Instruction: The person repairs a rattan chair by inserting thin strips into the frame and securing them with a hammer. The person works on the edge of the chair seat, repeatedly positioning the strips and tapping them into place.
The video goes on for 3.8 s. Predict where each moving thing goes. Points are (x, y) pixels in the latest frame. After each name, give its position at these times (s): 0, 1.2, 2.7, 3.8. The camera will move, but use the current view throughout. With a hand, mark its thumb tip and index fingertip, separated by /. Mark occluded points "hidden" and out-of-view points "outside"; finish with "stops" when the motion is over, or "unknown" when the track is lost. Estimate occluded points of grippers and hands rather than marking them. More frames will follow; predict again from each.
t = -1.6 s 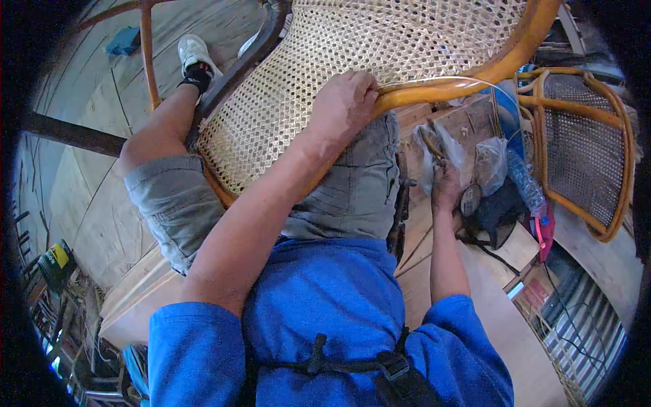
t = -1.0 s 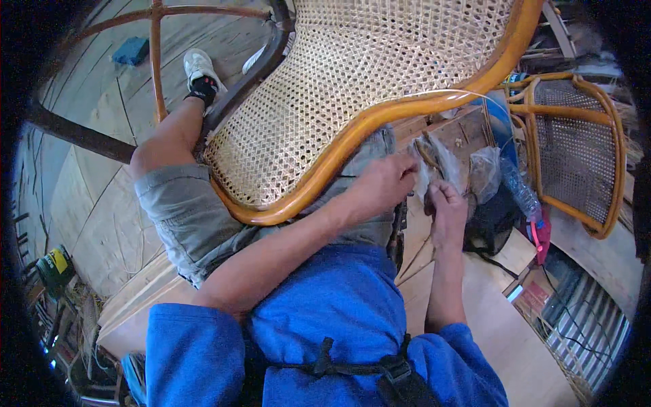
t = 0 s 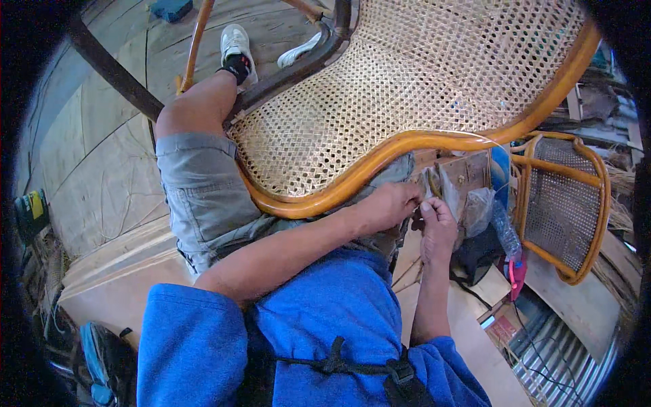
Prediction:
rattan chair with light woven cane seat: (376, 86) (378, 90) (393, 85) (393, 87)
thin rattan strip: (476, 136) (493, 141) (498, 144) hidden
clear plastic bag of small supplies: (435, 189) (434, 200) stops
left hand: (416, 205)/(415, 202) (412, 189)/(413, 184) (422, 192)/(420, 188) (428, 193)/(424, 192)
right hand: (423, 205)/(422, 203) (454, 135)/(452, 131) (451, 138)/(449, 128) (452, 140)/(452, 135)

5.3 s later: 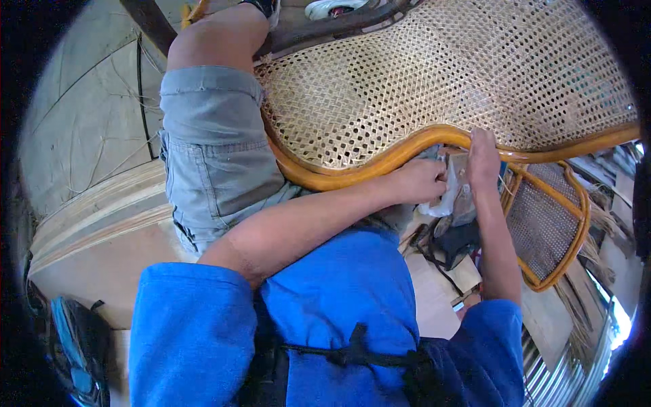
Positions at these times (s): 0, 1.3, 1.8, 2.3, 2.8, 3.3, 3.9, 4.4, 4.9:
rattan chair with light woven cane seat: (427, 71) (412, 62) (404, 68) (403, 69) (403, 68) (411, 65) (409, 66) stops
hammer: hidden (443, 212) (443, 212) (443, 212) (443, 212) (443, 212) (430, 231) (487, 193) (489, 187)
thin rattan strip: (503, 178) (520, 182) hidden hidden hidden (499, 150) stops
left hand: (444, 187)/(441, 182) (462, 129)/(450, 116) (456, 121)/(452, 114) (460, 126)/(452, 117) (458, 125)/(449, 113) (465, 133)/(447, 119) (459, 127)/(441, 114) (450, 122)/(440, 114) (451, 125)/(439, 115)
right hand: (475, 140)/(474, 136) (478, 134)/(479, 138) (478, 134)/(482, 139) (475, 136)/(479, 139) (473, 135)/(477, 138) (449, 189)/(452, 187) (426, 213)/(426, 207) (468, 195)/(468, 193) (468, 188)/(470, 188)

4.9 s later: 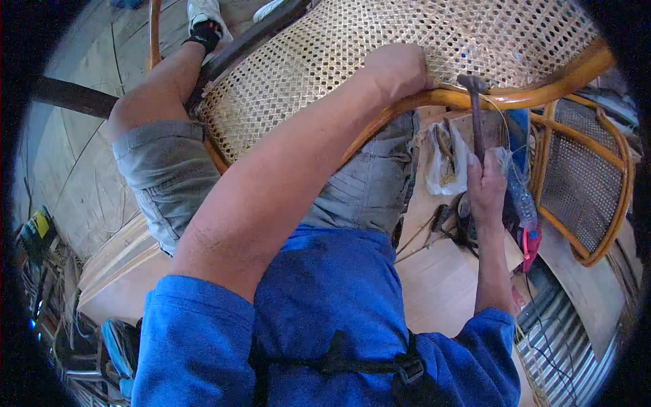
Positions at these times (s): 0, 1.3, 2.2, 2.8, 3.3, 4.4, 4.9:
rattan chair with light woven cane seat: (351, 37) (366, 25) (379, 14) (417, 12) (405, 15) (369, 18) (374, 15)
hammer: (478, 151) (436, 193) (404, 210) (404, 210) (404, 210) (404, 210) hidden
thin rattan strip: (493, 104) (493, 104) (527, 116) (504, 109) stops
left hand: (430, 84)/(416, 77) (452, 89)/(419, 74) (308, 169)/(326, 134) (304, 156)/(318, 125) (288, 156)/(292, 126) (202, 87)/(197, 98) (156, 109)/(169, 117)
right hand: (473, 157)/(478, 156) (426, 198)/(429, 201) (596, 133)/(598, 124) unknown

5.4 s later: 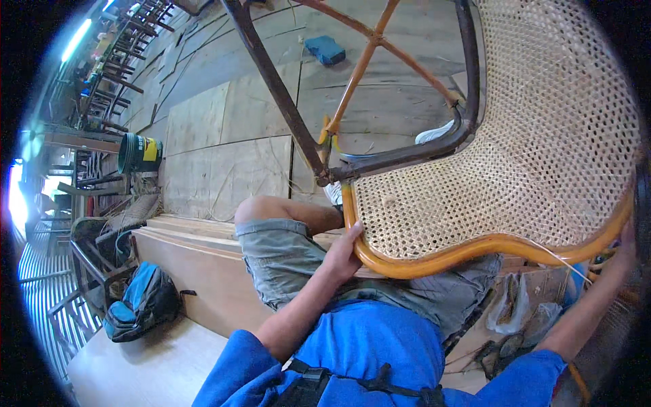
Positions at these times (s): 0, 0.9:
rattan chair with light woven cane seat: (498, 173) (533, 154)
left hand: (362, 224)/(371, 224) (341, 127)/(347, 133)

